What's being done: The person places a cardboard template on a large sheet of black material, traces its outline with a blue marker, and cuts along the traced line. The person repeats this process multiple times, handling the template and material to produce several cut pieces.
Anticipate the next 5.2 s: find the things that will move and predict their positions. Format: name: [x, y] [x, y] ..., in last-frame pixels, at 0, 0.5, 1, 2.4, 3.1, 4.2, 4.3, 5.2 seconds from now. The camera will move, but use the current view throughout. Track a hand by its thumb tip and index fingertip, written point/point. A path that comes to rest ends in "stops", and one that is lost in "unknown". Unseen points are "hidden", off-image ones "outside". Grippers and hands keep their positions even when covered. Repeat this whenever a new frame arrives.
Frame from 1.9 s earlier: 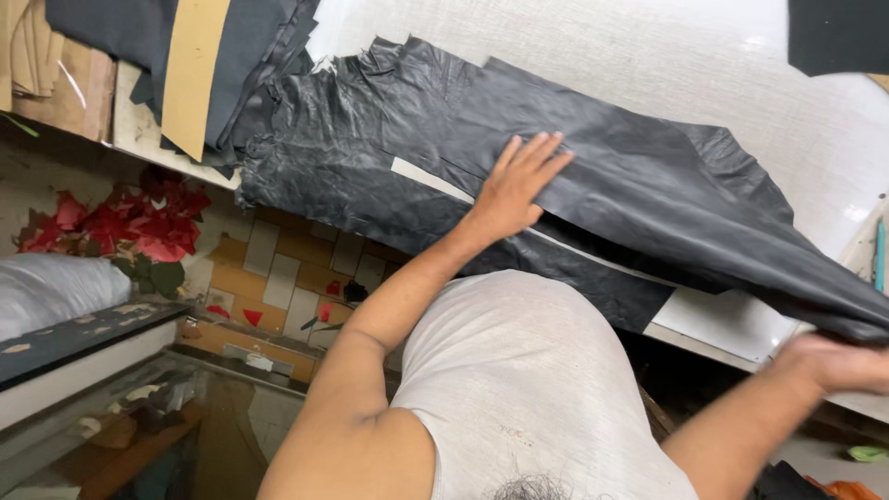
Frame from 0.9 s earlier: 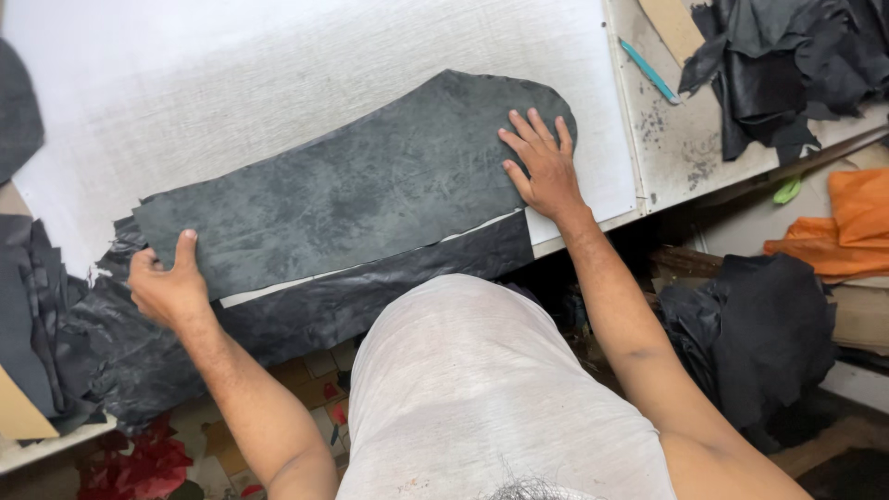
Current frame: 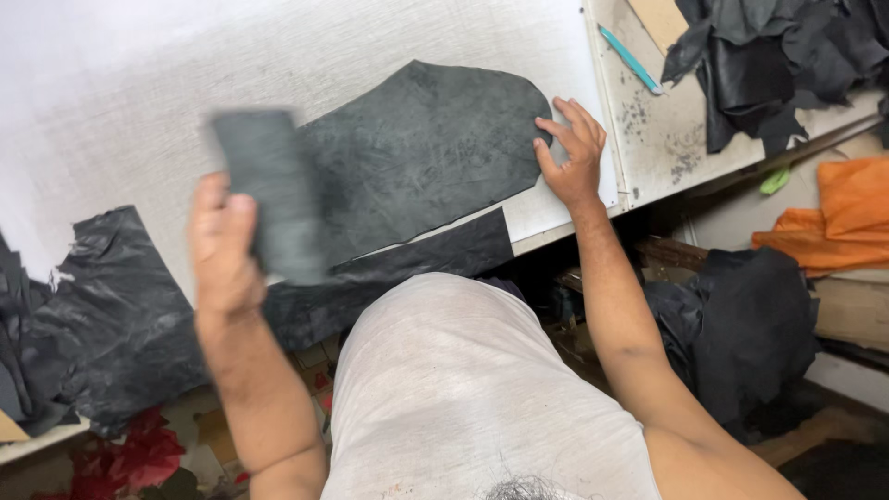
grey-black cut leather panel: [389, 160] [473, 147] outside outside stops
T-shaped black leather sheet: [285, 312] [285, 312] [285, 312] [303, 164] [320, 199] [286, 211] stops
left hand: [242, 201]/[242, 176] [384, 158]/[361, 137] outside [143, 275]/[97, 285] [176, 329]/[143, 341] [546, 122]/[556, 72] [560, 122]/[565, 57] [221, 238]/[150, 208]
right hand: [537, 142]/[538, 124] [554, 152]/[553, 132] [559, 140]/[554, 129] [581, 100]/[595, 84] [576, 106]/[588, 95] [586, 141]/[601, 116] [594, 144]/[607, 120] [592, 154]/[588, 146]

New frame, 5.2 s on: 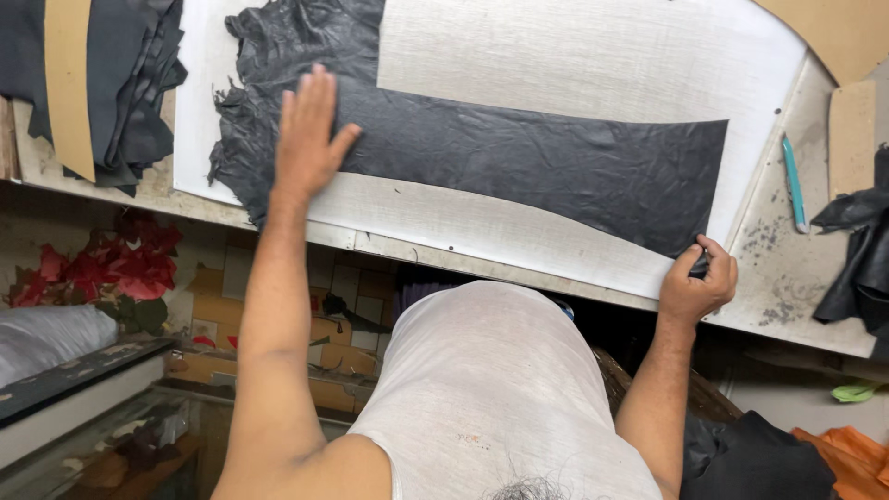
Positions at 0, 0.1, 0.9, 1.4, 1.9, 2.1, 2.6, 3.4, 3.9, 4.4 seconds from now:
T-shaped black leather sheet: [431, 139] [431, 142] [426, 139] [453, 144] stops
left hand: [362, 126]/[328, 68] [320, 104]/[281, 51] [326, 91]/[288, 44] [323, 89]/[303, 53] [273, 65]/[249, 24] [284, 66]/[277, 44] [282, 35]/[268, 3] outside outside outside
right hand: [698, 252]/[700, 243] [699, 255]/[702, 244] [632, 176]/[685, 150] [667, 169]/[719, 146] [673, 166]/[726, 144] [675, 167]/[728, 146] [663, 171]/[715, 147] [674, 147]/[726, 127] [678, 150]/[733, 130] [681, 138]/[736, 118]

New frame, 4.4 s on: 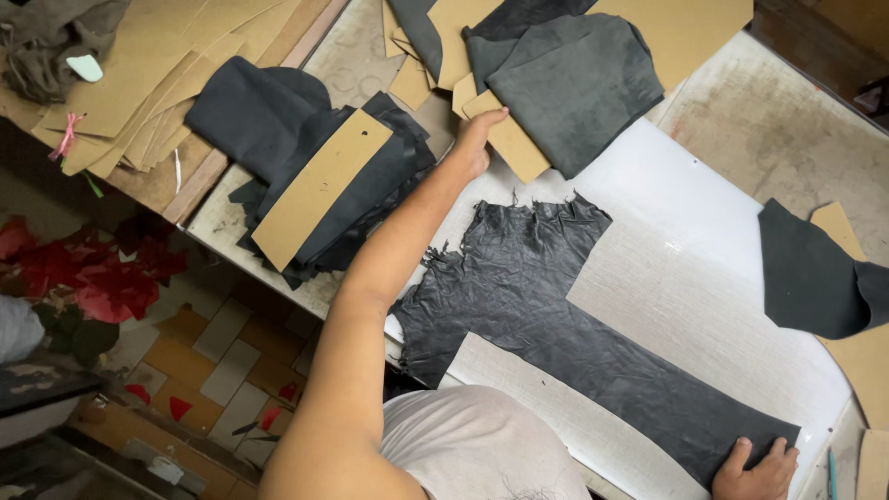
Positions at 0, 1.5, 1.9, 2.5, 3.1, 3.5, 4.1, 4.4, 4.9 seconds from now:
grey-black cut leather panel: [576, 90] hidden [569, 167] stops
tapered cardboard template with a hole: hidden [438, 175] [562, 239] [592, 371] [650, 439] [647, 396] [639, 394] stops
plain cardboard pattern piece: [507, 136] [576, 191] stops
left hand: [505, 107]/[505, 101] [338, 212]/[339, 186] [455, 240]/[448, 208] [590, 385]/[605, 381] [468, 336]/[458, 309] [502, 327]/[508, 302] [476, 322]/[490, 302] [475, 323]/[490, 303] [486, 326]/[502, 307]
right hand: [741, 428]/[785, 434] [707, 479]/[717, 465] [711, 489]/[749, 489] outside/[642, 482] outside [725, 498]/[763, 498] outside/[763, 499] outside/[761, 498] outside

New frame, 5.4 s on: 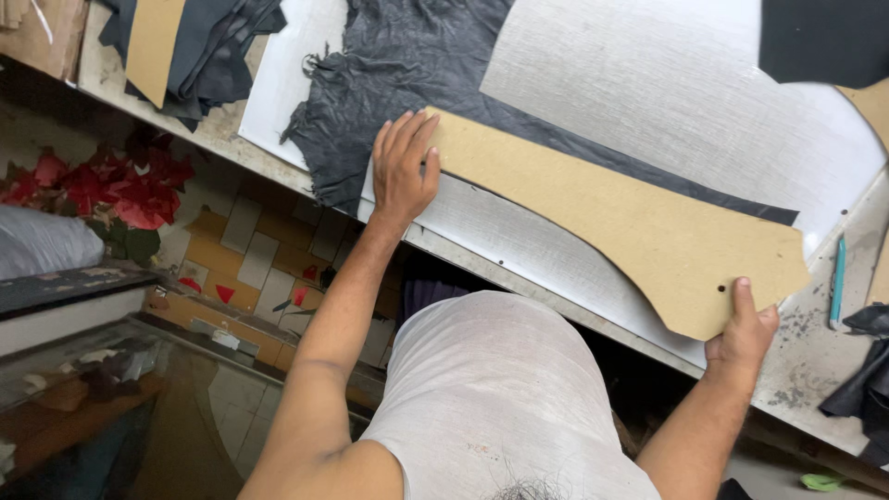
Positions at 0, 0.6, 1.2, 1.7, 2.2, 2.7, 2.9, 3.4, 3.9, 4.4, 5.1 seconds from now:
T-shaped black leather sheet: [465, 94] [465, 94] [465, 94] [465, 94] [544, 149] [522, 97] [465, 69] [478, 61] [500, 70] stops
tapered cardboard template with a hole: [639, 222] [786, 273] [580, 145] [523, 191] [520, 189] [544, 177] [577, 180] [528, 150] [532, 163] [515, 164] [560, 156]
left hand: [436, 151]/[438, 118] [393, 48]/[405, 14] [364, 32]/outside [396, 31]/outside [480, 20]/[467, 0] outside [366, 24]/[358, 12] [341, 116]/[326, 119] [355, 119]/[345, 97] [405, 173]/[389, 113] [404, 80]/[409, 49]
right hand: [748, 283]/[760, 266] [787, 336]/[789, 299] [429, 246]/[424, 223] [421, 179]/[439, 132] [416, 163]/[438, 113] [451, 163]/[470, 109] [479, 167]/[497, 113] [424, 146]/[437, 92] [422, 150]/[436, 94] [636, 223]/[649, 208] [729, 233]/[760, 210]

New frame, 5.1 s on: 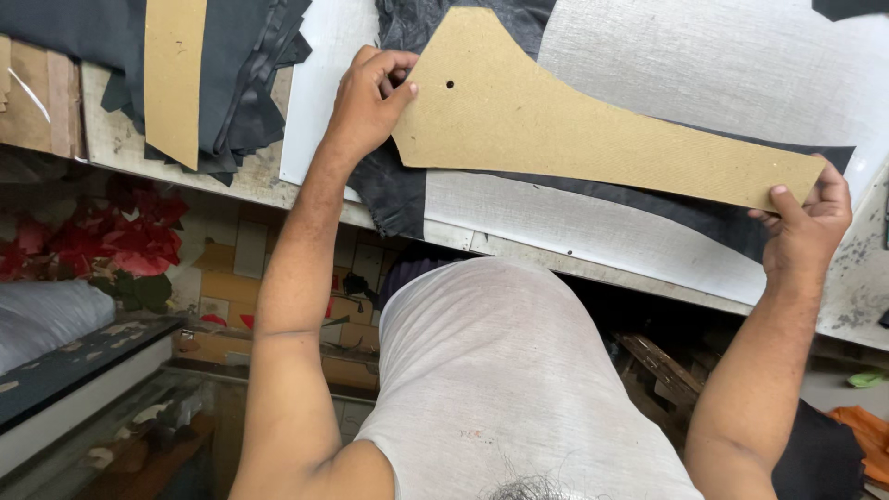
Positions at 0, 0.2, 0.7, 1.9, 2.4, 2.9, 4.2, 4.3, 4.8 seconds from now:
T-shaped black leather sheet: [535, 49] [535, 49] [535, 49] [486, 50] [496, 50] [507, 54] [548, 89] stops
tapered cardboard template with a hole: [583, 136] [560, 151] [549, 141] [549, 141] [549, 141] [549, 141] [556, 164] [555, 159] [552, 155]
left hand: [412, 89]/[413, 55] [407, 111]/[402, 64] [367, 101]/[354, 81] [363, 56]/[354, 69] [364, 88]/[352, 103] [364, 95]/[348, 98] [425, 184]/[418, 123] [422, 175]/[415, 112] [420, 179]/[404, 115]
right hand: [774, 188]/[803, 158] [745, 200]/[774, 170] [615, 148]/[615, 112] [382, 149]/[387, 82] [383, 143]/[389, 76] [384, 140]/[393, 73] [743, 241]/[762, 232] [744, 237]/[761, 229] [739, 229]/[747, 225]

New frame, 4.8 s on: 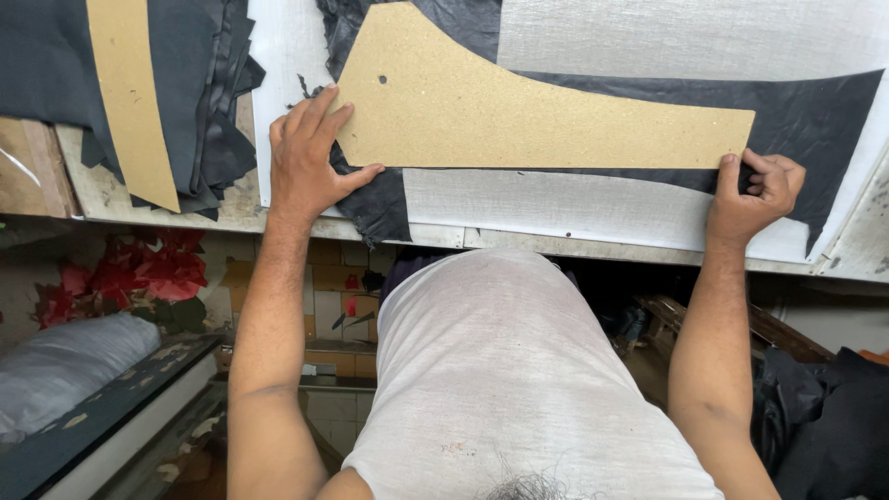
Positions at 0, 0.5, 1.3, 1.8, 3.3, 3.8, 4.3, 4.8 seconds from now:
tapered cardboard template with a hole: [521, 122] [523, 129] [523, 117] [514, 125] [507, 133] [497, 132] [486, 153] [486, 153]
teal craft knife: outside outside outside outside outside outside outside [380, 125]
left hand: [382, 171]/[350, 109] [385, 174]/[358, 113] [392, 164]/[366, 99] [391, 175]/[369, 113] [378, 183]/[351, 122] [381, 178]/[354, 125] [417, 170]/[381, 128] [451, 174]/[390, 142]
right hand: [731, 168]/[738, 162] [732, 169]/[744, 167] [746, 162]/[756, 159] [685, 203]/[688, 213] [719, 177]/[730, 170] [773, 166]/[784, 157] outside [426, 110]/[398, 96]

